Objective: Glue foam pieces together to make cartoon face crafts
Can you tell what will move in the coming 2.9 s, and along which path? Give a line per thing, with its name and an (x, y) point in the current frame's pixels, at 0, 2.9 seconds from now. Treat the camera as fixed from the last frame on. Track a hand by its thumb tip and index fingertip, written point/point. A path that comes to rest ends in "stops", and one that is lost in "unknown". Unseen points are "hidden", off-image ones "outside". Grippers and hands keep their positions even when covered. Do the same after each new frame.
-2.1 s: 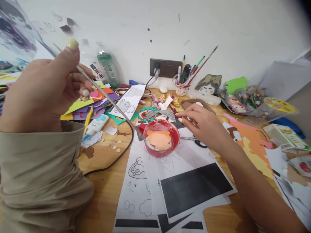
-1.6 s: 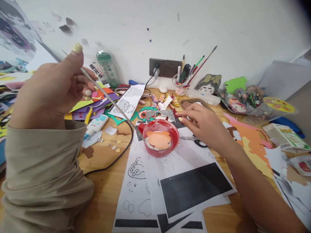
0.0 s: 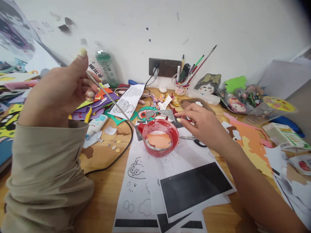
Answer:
long metal strainer tongs: (116, 104) (98, 106)
peach foam face cutout: (159, 140) (153, 141)
left hand: (82, 54)/(93, 75) (78, 76)/(94, 91)
right hand: (182, 118)/(175, 116) (143, 181)/(145, 182)

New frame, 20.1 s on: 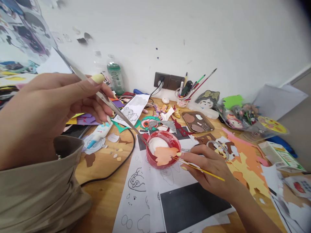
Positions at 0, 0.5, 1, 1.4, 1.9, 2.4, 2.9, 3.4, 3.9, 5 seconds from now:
peach foam face cutout: (165, 155) (165, 155) (166, 147) (169, 140) (167, 137) (165, 137) (163, 140) (163, 142) (163, 142) (166, 139)
yellow tweezers: (200, 170) (200, 170) (211, 147) (210, 137) (209, 137) (207, 141) (201, 140) (196, 139) (195, 139) (199, 136)
right hand: (188, 164)/(181, 157) (187, 164)/(181, 157) (196, 146)/(197, 136) (202, 136)/(204, 125) (202, 135)/(204, 127) (199, 138)/(202, 130) (196, 137)/(197, 128) (193, 137)/(192, 130) (191, 137)/(190, 130) (196, 133)/(195, 128)

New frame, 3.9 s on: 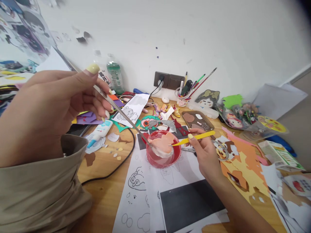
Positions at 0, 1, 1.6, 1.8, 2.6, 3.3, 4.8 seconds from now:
long metal strainer tongs: (119, 109) (119, 112) (124, 115) (125, 116) (130, 117) (133, 126) (129, 122)
peach foam face cutout: (163, 142) (166, 138) (168, 136) (167, 138) (167, 138) (169, 141) (162, 149)
yellow tweezers: (194, 138) (198, 136) (210, 139) (215, 162) (214, 166) (211, 171) (195, 140)
left hand: (98, 80)/(104, 93) (100, 74)/(110, 93) (111, 84)/(114, 96) unknown
right hand: (191, 136)/(190, 130) (195, 132)/(194, 128) (202, 137)/(205, 128) (197, 152)/(199, 149) (197, 153)/(197, 154) (194, 156)/(194, 161) (192, 137)/(192, 132)

